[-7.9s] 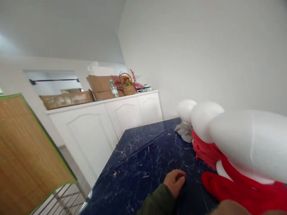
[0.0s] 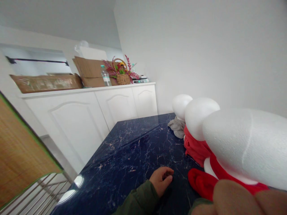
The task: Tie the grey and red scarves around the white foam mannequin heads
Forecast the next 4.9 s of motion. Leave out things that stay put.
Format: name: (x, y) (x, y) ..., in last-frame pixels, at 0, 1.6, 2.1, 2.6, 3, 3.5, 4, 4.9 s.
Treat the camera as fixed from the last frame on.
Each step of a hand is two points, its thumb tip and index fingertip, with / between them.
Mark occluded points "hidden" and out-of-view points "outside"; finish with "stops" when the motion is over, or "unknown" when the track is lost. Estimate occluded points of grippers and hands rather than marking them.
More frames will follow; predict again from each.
white foam mannequin head: (247, 148) (247, 148) (247, 148) (247, 148) (247, 148) (241, 148) (167, 130) (143, 130)
bright red scarf: (214, 181) (214, 181) (214, 181) (214, 181) (214, 181) (233, 191) (168, 172) (144, 159)

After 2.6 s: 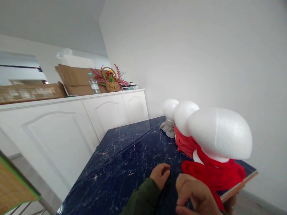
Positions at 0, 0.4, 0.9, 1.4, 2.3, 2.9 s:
white foam mannequin head: (217, 136) (217, 136) (216, 137) (161, 130) (140, 134) (140, 134)
bright red scarf: (214, 173) (214, 173) (215, 174) (161, 171) (142, 160) (133, 162)
left hand: (169, 173)/(171, 169) (180, 172)/(180, 164) (225, 192)/(203, 158) (164, 168)/(152, 149) (139, 161)/(140, 159) (116, 156)/(116, 156)
right hand: outside/(184, 210) (248, 164)/(243, 160) (232, 161)/(226, 159) (177, 161)/(178, 153) (148, 168)/(146, 172) (156, 149)/(156, 152)

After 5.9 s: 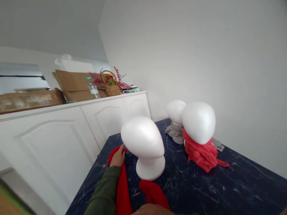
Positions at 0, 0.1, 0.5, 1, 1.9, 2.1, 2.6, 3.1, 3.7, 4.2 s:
white foam mannequin head: (144, 144) (144, 144) (144, 144) (146, 142) (85, 158) (87, 156) (87, 158) (92, 150) (93, 152) (98, 152)
bright red scarf: (123, 188) (126, 181) (139, 207) stops
coral pink scarf: (202, 155) (202, 155) (202, 155) (202, 155) (202, 155) (202, 155) (202, 155) (202, 155) (202, 155) (196, 153)
left hand: (125, 152)/(123, 145) (126, 150)/(120, 146) (123, 154)/(118, 149) (146, 164)/(146, 155) (98, 175)/(87, 174) (99, 172)/(86, 171) (97, 177)/(87, 176) (96, 175)/(90, 169) (97, 181)/(92, 174) (102, 187)/(98, 184)

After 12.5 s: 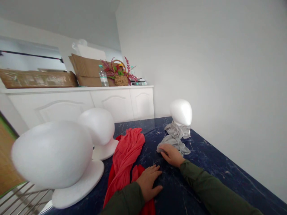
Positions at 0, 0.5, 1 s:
right hand: (164, 151)/(160, 146) (166, 142)/(163, 138) (185, 135)/(189, 133)

